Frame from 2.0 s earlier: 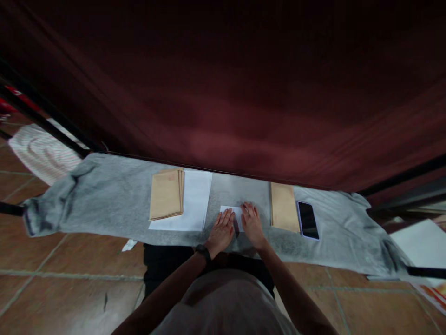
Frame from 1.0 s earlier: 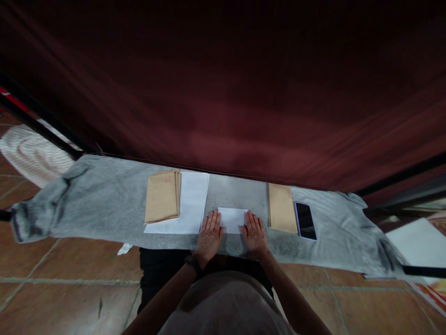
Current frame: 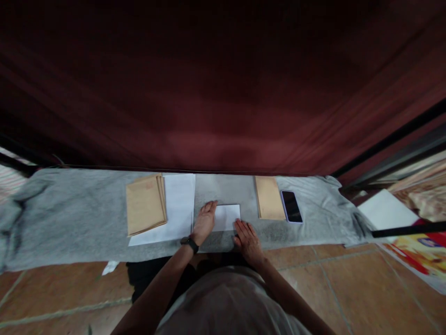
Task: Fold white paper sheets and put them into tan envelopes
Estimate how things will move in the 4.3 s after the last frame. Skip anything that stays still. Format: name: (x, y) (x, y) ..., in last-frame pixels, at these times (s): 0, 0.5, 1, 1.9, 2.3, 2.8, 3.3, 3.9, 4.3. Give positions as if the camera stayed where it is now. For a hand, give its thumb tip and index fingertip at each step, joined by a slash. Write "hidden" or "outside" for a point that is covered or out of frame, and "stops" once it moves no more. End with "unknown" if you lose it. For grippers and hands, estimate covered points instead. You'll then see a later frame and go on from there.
folded white paper sheet: (226, 218) (229, 199) (220, 216) (219, 218) (221, 219) stops
left hand: (211, 215)/(218, 203) (210, 211)/(218, 206) (207, 234)/(217, 227) (217, 233)/(216, 217) (218, 230)/(218, 215) (217, 236)/(212, 220) (220, 252)/(218, 234) (219, 254)/(216, 236) (219, 255)/(217, 237)
right hand: (235, 238)/(234, 224) (252, 221)/(254, 208) (228, 232)/(223, 220) (223, 226)/(222, 214) (226, 226)/(228, 212) (231, 226)/(232, 212) (217, 233)/(214, 222) (210, 223)/(207, 212) (221, 242)/(219, 227)

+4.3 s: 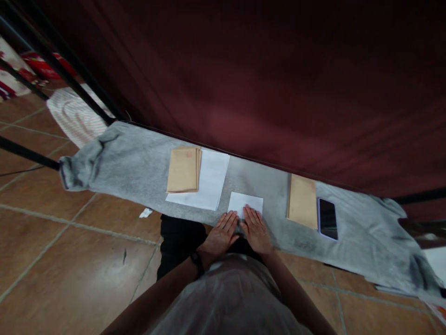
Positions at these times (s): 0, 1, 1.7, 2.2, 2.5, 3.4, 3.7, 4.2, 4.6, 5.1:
tan envelope: (182, 170) (182, 170) (182, 170) (182, 170) (182, 170) (182, 170) (182, 170) (183, 168) (189, 172) (198, 178)
left hand: (238, 236)/(239, 219) (246, 221)/(246, 205) (247, 215)/(246, 200) (245, 212)/(247, 199) (249, 212)/(252, 199) (236, 214)/(237, 201) (211, 191)/(210, 179) (182, 183)/(171, 175) unknown
right hand: (243, 225)/(243, 210) (253, 232)/(255, 216) (261, 233)/(255, 217) (250, 224)/(252, 209) (252, 222)/(253, 210) (245, 214)/(247, 201) stops

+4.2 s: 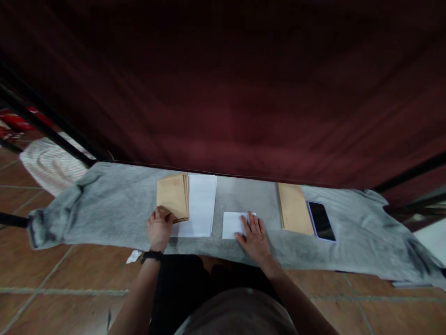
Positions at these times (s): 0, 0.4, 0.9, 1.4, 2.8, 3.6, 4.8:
tan envelope: (171, 197) (178, 201) (188, 205) stops
right hand: (237, 235)/(243, 217) (237, 235)/(243, 217) (238, 235)/(243, 218) (241, 234)/(243, 218) (251, 236)/(251, 221) (254, 233)/(254, 220) (243, 216)/(242, 212)

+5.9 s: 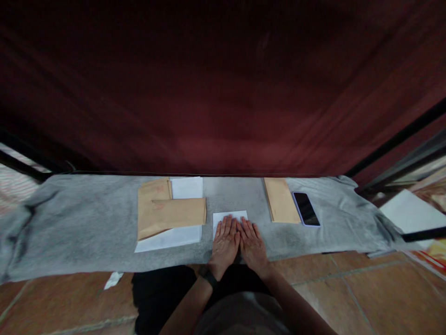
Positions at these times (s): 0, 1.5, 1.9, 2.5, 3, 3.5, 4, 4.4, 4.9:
left hand: (235, 235)/(236, 221) (235, 232)/(233, 217) (234, 234)/(231, 219) (232, 235)/(225, 218) unknown
right hand: (241, 239)/(237, 224) (241, 241)/(238, 226) (239, 235)/(237, 222) (243, 231)/(244, 217) (245, 224)/(246, 219) (248, 222)/(245, 221) (258, 229)/(254, 216) (252, 221)/(252, 227) (250, 226)/(247, 214)

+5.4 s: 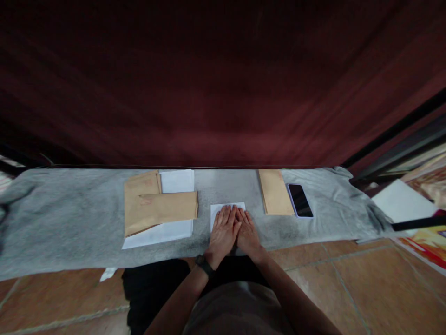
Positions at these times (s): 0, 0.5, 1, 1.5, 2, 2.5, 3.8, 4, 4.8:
folded white paper sheet: (228, 216) (231, 217) (227, 216) (226, 217) (227, 218) (228, 218) (226, 194) (229, 214) (227, 222)
left hand: (237, 224)/(234, 211) (230, 225)/(225, 209) (228, 226)/(221, 210) (233, 239)/(234, 222) (235, 241)/(232, 221) (227, 241)/(220, 221) (216, 217)/(222, 200) (218, 229)/(226, 222) (225, 239)/(218, 220)
right hand: (234, 227)/(229, 212) (240, 220)/(239, 208) (237, 222)/(237, 208) (237, 223)/(238, 208) (241, 222)/(241, 208) (247, 219)/(249, 205) (240, 201)/(235, 201) (242, 222)/(236, 223) (243, 231)/(241, 216)

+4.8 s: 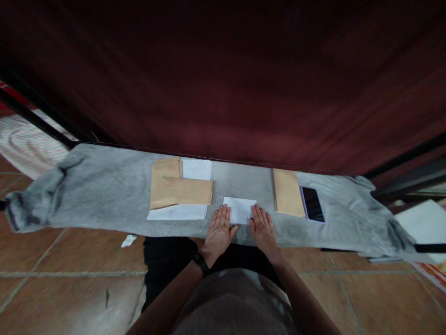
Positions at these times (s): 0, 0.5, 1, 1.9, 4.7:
tan envelope: (182, 191) (182, 191) (182, 193) (201, 211) (221, 235)
left hand: (235, 226)/(231, 208) (233, 228)/(226, 214) (209, 206)/(209, 199) (218, 225)/(215, 197) (212, 242)/(223, 222)
right hand: (252, 222)/(252, 208) (254, 222)/(254, 208) (252, 219)/(252, 206) (232, 213)/(227, 211) (247, 231)/(243, 234)

